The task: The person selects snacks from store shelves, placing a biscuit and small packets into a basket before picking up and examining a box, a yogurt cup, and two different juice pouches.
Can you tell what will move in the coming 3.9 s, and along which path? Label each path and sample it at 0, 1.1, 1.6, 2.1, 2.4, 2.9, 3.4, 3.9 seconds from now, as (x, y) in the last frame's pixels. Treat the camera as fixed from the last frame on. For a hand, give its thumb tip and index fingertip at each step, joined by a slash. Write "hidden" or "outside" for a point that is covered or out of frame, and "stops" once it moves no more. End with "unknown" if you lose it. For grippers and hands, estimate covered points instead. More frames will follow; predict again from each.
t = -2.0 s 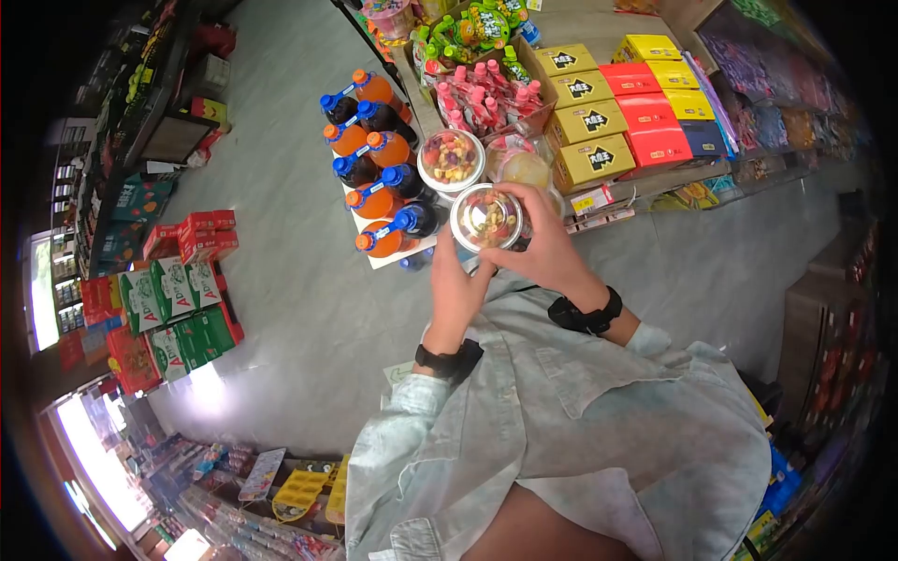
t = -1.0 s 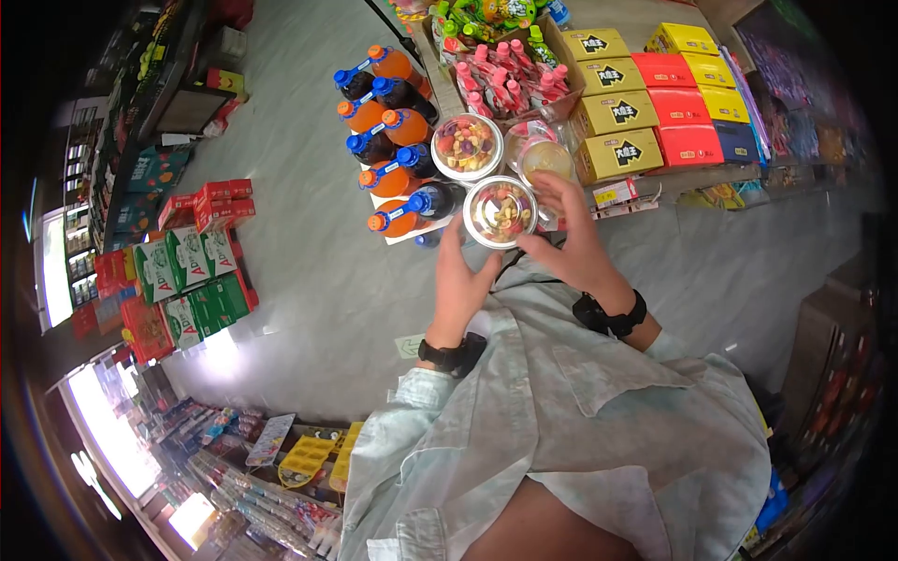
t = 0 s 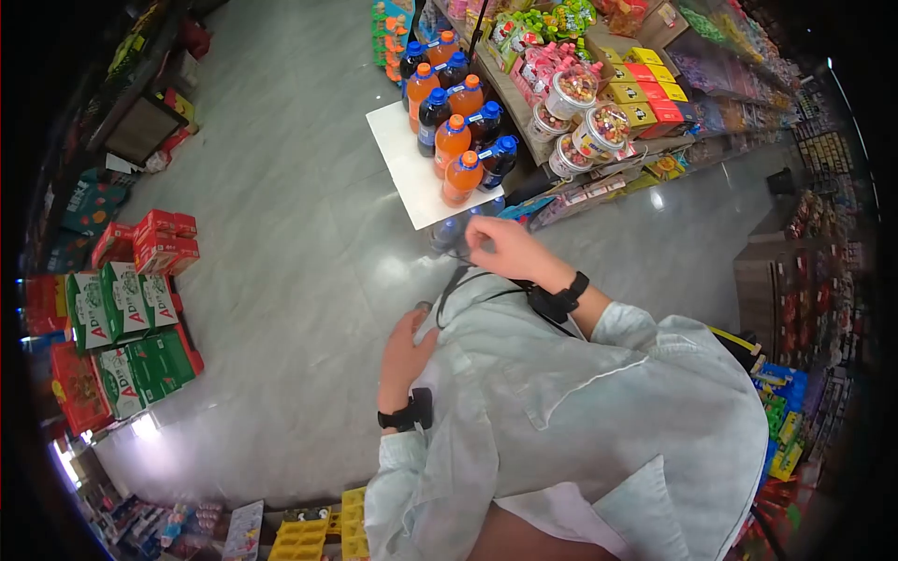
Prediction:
left hand: (438, 332)/(422, 312) (280, 195)/(284, 187) (224, 170)/(233, 161) (230, 109)/(236, 106) (238, 59)/(242, 59) (265, 9)/(270, 10) outside outside
right hand: (475, 255)/(477, 243) (318, 141)/(323, 136) (253, 139)/(258, 136) (262, 67)/(264, 64) (291, 23)/(293, 22) outside outside outside

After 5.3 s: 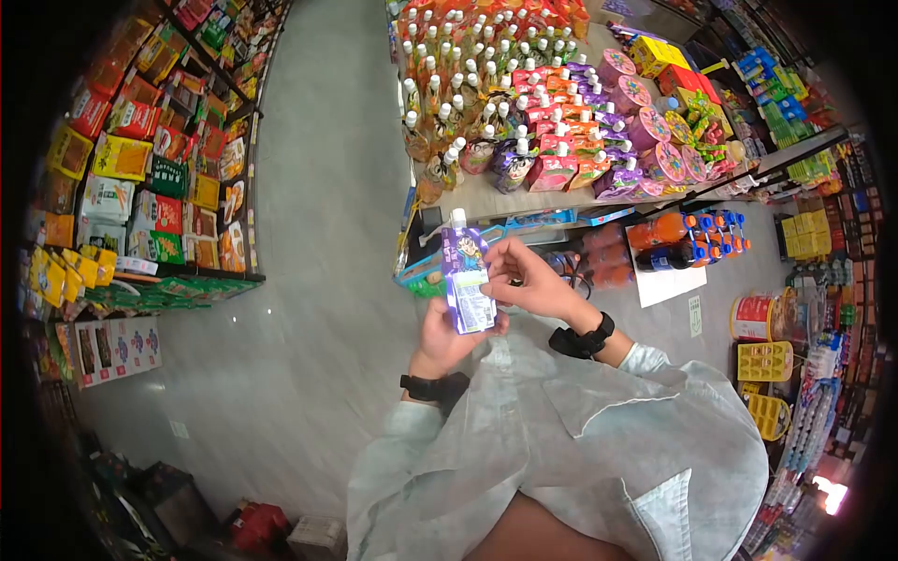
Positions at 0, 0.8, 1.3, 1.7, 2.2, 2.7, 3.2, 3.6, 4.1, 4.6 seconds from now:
purple juice pouch: (467, 276) (506, 206) (510, 193) stops
orange juice pouch with cartoon face: (432, 182) (432, 182) (432, 182) (432, 182) (432, 182) (432, 182) (432, 182) (435, 178) (434, 188) (265, 198)
left hand: (448, 295)/(494, 276) (512, 204)/(505, 194) (512, 197)/(507, 197) (515, 203)/(501, 193) (491, 236)/(488, 229) (321, 314)/(329, 308) (299, 341)/(306, 336) (287, 325)/(293, 323) (282, 275)/(290, 274) (233, 232)/(248, 228)
right hand: (488, 288)/(487, 261) (531, 199)/(528, 184) (541, 194)/(537, 176) (544, 200)/(541, 180) (525, 224)/(528, 204) (435, 286)/(437, 277) (409, 266)/(413, 259) (431, 195)/(459, 189) (435, 190)/(445, 203) (270, 197)/(278, 200)

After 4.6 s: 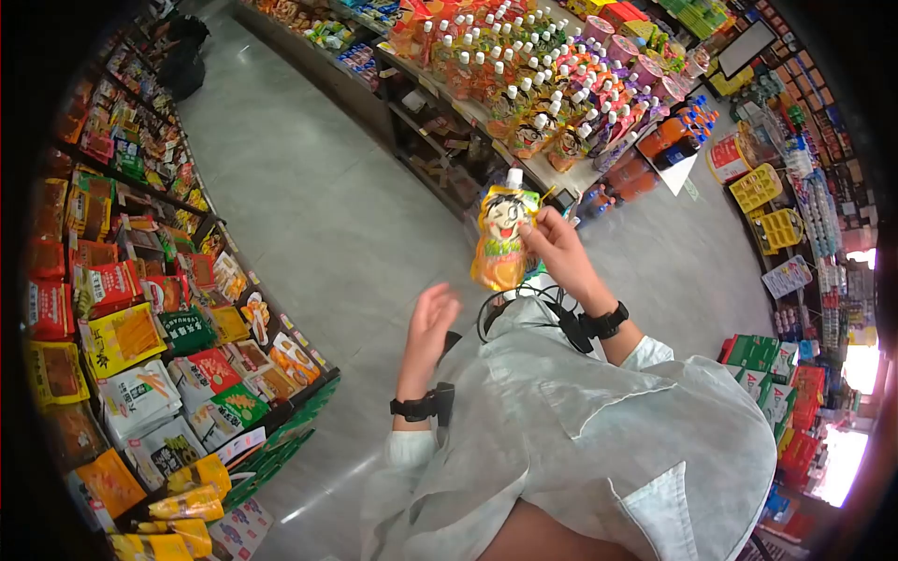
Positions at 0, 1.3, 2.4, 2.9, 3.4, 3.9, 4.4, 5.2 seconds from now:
orange juice pouch with cartoon face: (502, 236) (572, 254) (439, 271) (483, 211) (576, 205) (585, 182) (567, 149) (570, 160)
left hand: (451, 301)/(451, 291) (562, 263)/(561, 269) (425, 267)/(439, 276) (472, 234)/(479, 230) (547, 234)/(551, 214) (557, 204)/(560, 187) (548, 181)/(550, 160) (537, 211)/(529, 197)
right hand: (524, 228)/(525, 229) (582, 249)/(571, 254) (459, 263)/(458, 273) (492, 237)/(492, 226) (566, 207)/(549, 207) (568, 192)/(579, 188) (563, 170)/(575, 169) (560, 190)/(571, 183)

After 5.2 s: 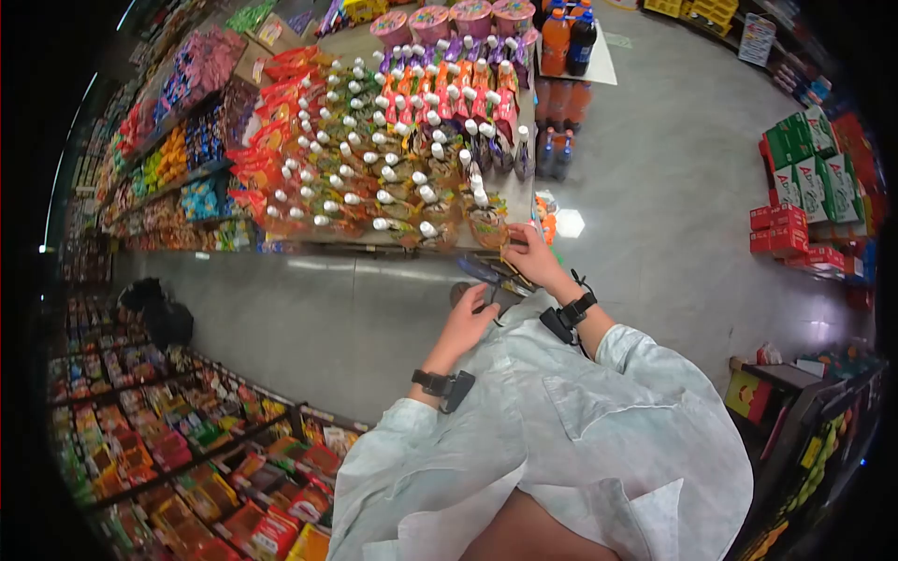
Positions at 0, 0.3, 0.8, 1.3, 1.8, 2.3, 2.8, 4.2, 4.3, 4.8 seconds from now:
red juice pouch: (279, 222) (279, 222) (279, 222) (279, 222) (279, 222) (279, 222) (283, 217) (264, 232) (267, 231) (279, 226)
left hand: (497, 306)/(484, 285) (482, 338)/(472, 326) (474, 360)/(466, 345) (398, 398)/(401, 384) (361, 404)/(364, 394) (308, 348)/(312, 342) (305, 288)/(305, 283) (269, 237)/(267, 229) (270, 238)/(270, 229) (264, 242)/(265, 219)
right hand: (504, 253)/(509, 228) (502, 248)/(505, 222) (503, 245)/(507, 222) (447, 322)/(447, 314) (353, 342)/(352, 335) (295, 276)/(294, 261) (286, 252)/(288, 228) (259, 250)/(263, 233) (258, 254)/(268, 236) (273, 257)/(287, 236)

